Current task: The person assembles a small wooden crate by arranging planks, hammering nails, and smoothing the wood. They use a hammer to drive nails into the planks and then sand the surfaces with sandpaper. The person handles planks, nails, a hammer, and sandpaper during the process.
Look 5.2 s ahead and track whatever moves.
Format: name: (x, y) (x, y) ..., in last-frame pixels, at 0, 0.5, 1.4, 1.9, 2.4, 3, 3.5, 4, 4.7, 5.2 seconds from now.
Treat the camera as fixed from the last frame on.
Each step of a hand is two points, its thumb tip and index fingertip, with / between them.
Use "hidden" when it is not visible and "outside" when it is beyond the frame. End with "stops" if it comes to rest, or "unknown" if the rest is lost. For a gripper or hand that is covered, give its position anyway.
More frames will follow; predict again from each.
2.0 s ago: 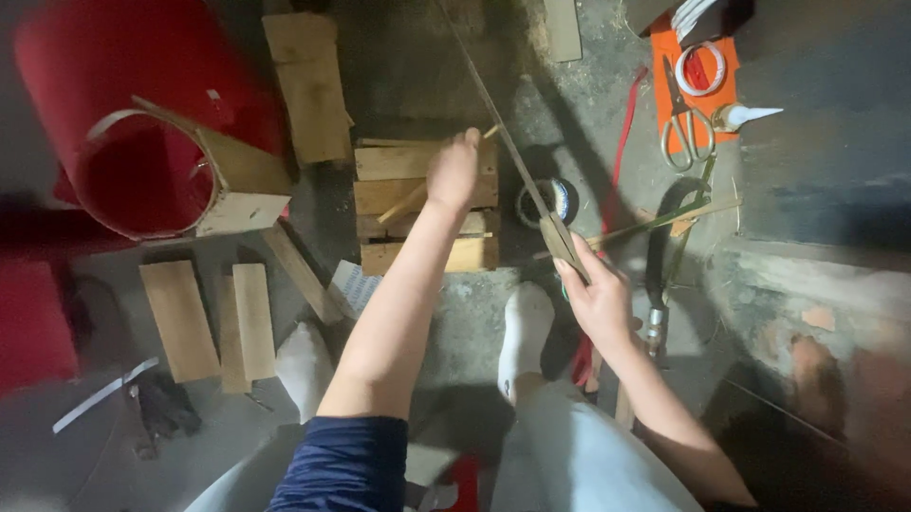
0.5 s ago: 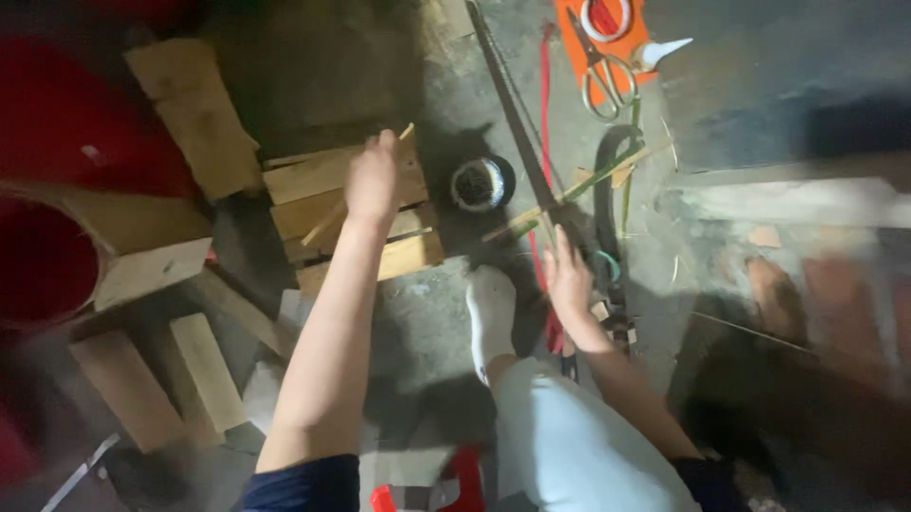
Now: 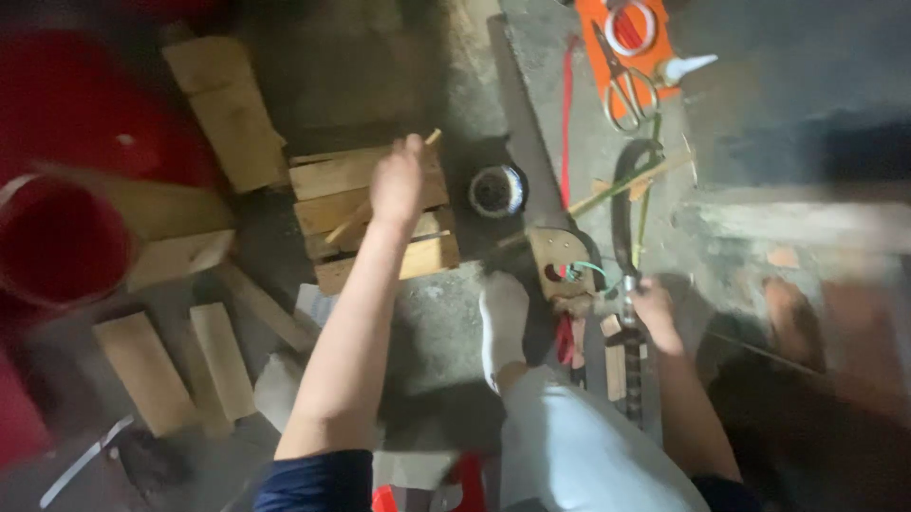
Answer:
curved billhook knife: (626, 267) (657, 297) (476, 209) (442, 210) (434, 220) (451, 219) (450, 215) (463, 197) (450, 204) (444, 210)
thin wooden plank with notched end: (383, 189) (387, 186) (362, 230) (375, 222) (375, 221) (381, 219) (380, 215) stops
left hand: (407, 156)/(415, 151) (411, 158)/(417, 155) (383, 204)/(393, 211) (389, 198)/(399, 202) (390, 200)/(400, 197) (390, 205)/(396, 218) (394, 201)/(398, 211) (404, 191)/(401, 196) (390, 190)/(389, 207) (394, 190)/(394, 205)
right hand: (628, 289)/(640, 282) (673, 344)/(671, 334) (516, 267)/(520, 268) (501, 254)/(495, 267) (491, 254)/(486, 275) (496, 250)/(507, 246) (498, 247)/(504, 252) (512, 244)/(513, 248) (503, 242)/(501, 265) (494, 242)/(494, 265)

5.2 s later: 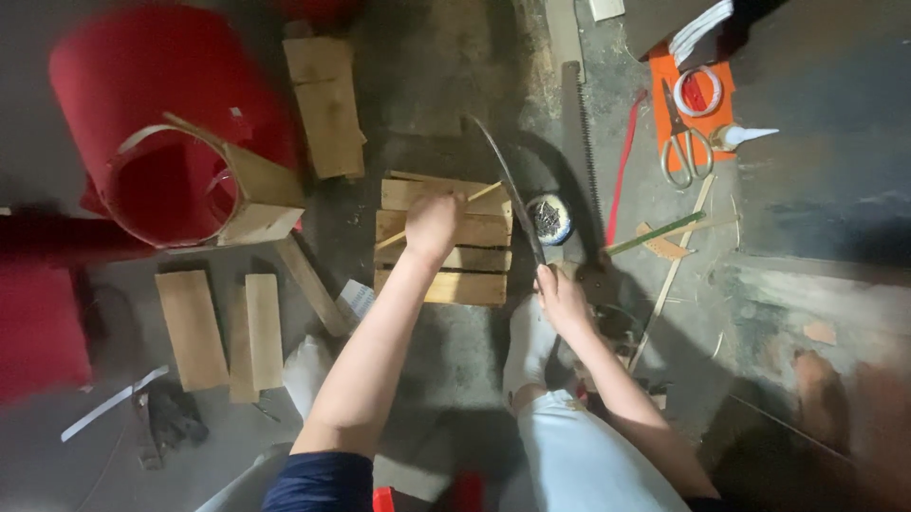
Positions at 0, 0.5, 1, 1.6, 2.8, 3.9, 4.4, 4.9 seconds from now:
curved billhook knife: (525, 220) (535, 229) (527, 235) (541, 218) (522, 236) (523, 226) (542, 230) (540, 221)
right hand: (542, 266)/(536, 288) (550, 276)/(544, 299) (543, 279)/(538, 302) (557, 277)/(543, 300) (541, 278)/(534, 304) (536, 274)/(524, 301) (556, 281)/(544, 308) (551, 281)/(540, 303)

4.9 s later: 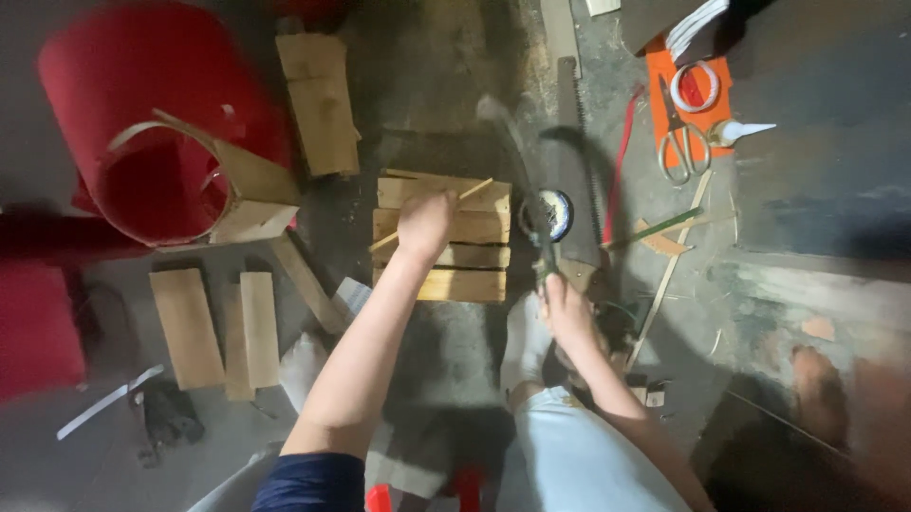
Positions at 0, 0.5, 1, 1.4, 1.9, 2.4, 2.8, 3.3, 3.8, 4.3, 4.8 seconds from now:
curved billhook knife: (537, 216) (520, 224) (516, 224) (546, 212) (522, 224) (517, 228) (517, 225) (517, 229) (537, 201) (538, 199) (522, 217)
thin wooden plank with notched end: (431, 215) (432, 212) (431, 215) (449, 202) (436, 211) (431, 216) stops
left hand: (447, 201)/(444, 213) (446, 202)/(447, 212) (446, 201)/(448, 210) (480, 191)/(473, 193) (455, 199)/(451, 210) (447, 204)/(448, 211) stops

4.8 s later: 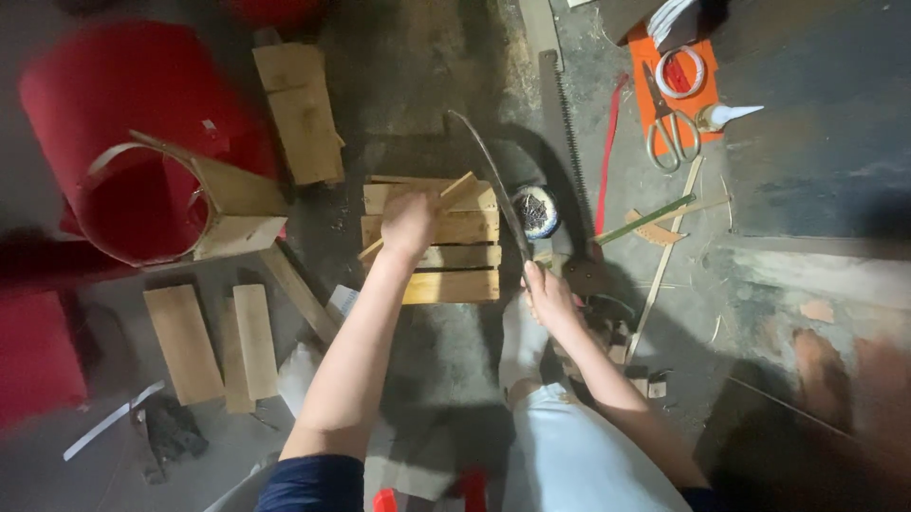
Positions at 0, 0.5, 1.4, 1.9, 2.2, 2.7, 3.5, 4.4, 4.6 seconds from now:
curved billhook knife: (510, 215) (506, 218) (517, 216) (522, 216) (520, 223) (542, 219) (505, 231) (506, 227) (507, 224)
thin wooden plank with notched end: (416, 218) (416, 220) (420, 218) (422, 220) (424, 219) (435, 253) (411, 217) stops
left hand: (429, 207)/(433, 214) (427, 207)/(428, 218) (431, 202)/(436, 213) (432, 203)/(434, 216) (432, 204)/(436, 213) (476, 245)/(463, 205) (427, 205)/(440, 197) (437, 200)/(439, 206) (438, 197)/(440, 206)
right hand: (529, 262)/(523, 289) (529, 266)/(528, 283) (540, 271)/(536, 288) (544, 272)/(543, 283) (541, 271)/(541, 281) (558, 282)/(545, 305) (525, 277)/(523, 298) (527, 275)/(516, 304) (528, 277)/(527, 295)

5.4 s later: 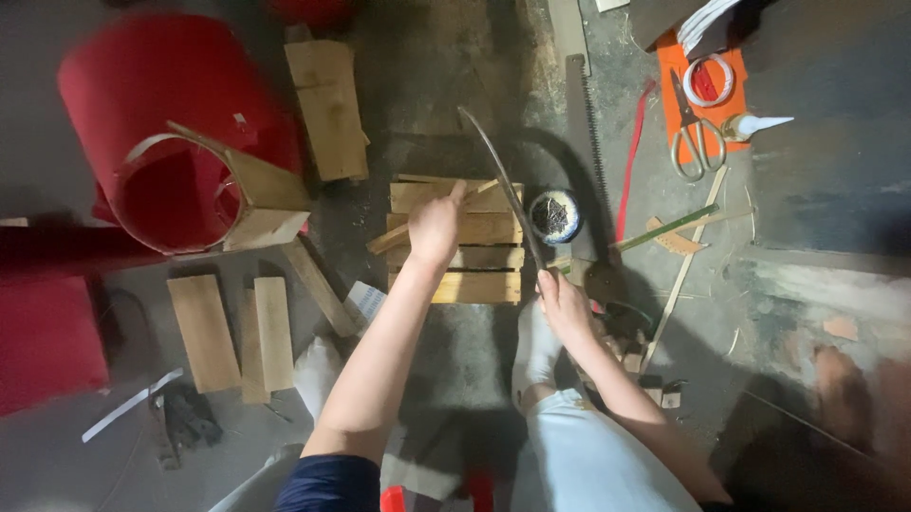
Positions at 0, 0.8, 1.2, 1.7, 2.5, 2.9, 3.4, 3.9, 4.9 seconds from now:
curved billhook knife: (522, 218) (536, 219) (533, 220) (533, 217) (538, 218) (547, 216) (572, 207) (576, 214) (529, 219)
thin wooden plank with notched end: (433, 216) (449, 211) (447, 214) (447, 216) (456, 221) (460, 219) (466, 212) (493, 249) (381, 273)
left hand: (445, 207)/(458, 191) (455, 206)/(460, 210) (454, 205)/(454, 214) (448, 210)/(460, 205) (462, 207)/(464, 210) (464, 211)/(467, 214) (476, 215)/(477, 197) (533, 269)/(495, 193) (408, 232)/(414, 228)
right hand: (545, 271)/(540, 290) (557, 270)/(553, 287) (555, 267)/(549, 284) (555, 268)/(552, 286) (560, 263)/(559, 277) (565, 260)/(564, 278) (579, 267)/(561, 289) (573, 271)/(561, 284) (524, 279)/(532, 275)

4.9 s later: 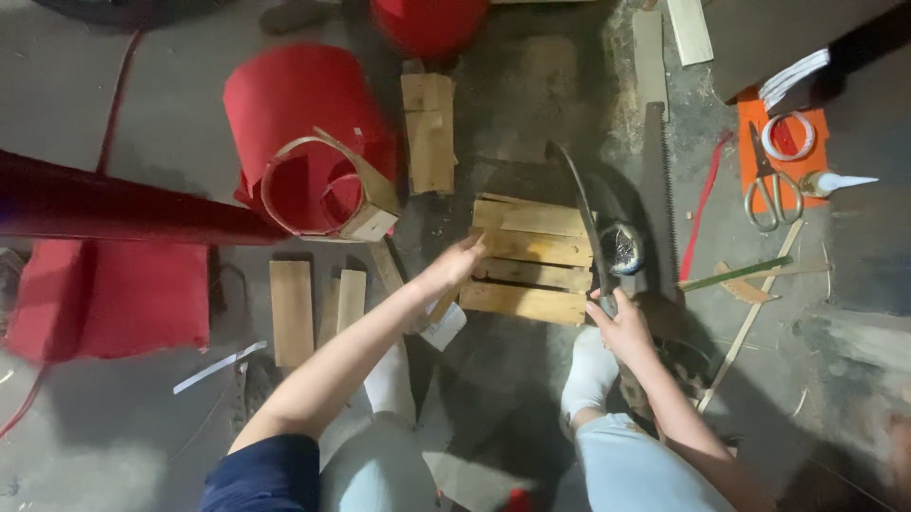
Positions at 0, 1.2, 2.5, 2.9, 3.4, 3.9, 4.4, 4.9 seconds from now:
curved billhook knife: (596, 247) (607, 265) (597, 265) (589, 265) (595, 271) (593, 272) (591, 276) (590, 269)
thin wooden plank with notched end: (453, 280) (498, 242) (509, 248) (508, 246) (520, 244) (517, 241) (516, 249) (511, 239)
left hand: (484, 245)/(486, 243) (517, 257)/(521, 217) (496, 264)/(495, 255) (494, 261)/(495, 249) (498, 262)/(495, 252) (501, 257)/(495, 248) (492, 255)/(489, 257) (484, 246)/(486, 247)
right hand: (586, 304)/(593, 301) (609, 352)/(619, 356) (615, 328)/(608, 349) (609, 326)/(605, 340) (614, 336)/(612, 354) (609, 331)/(618, 336) (607, 335)/(621, 337) (604, 325)/(616, 329)

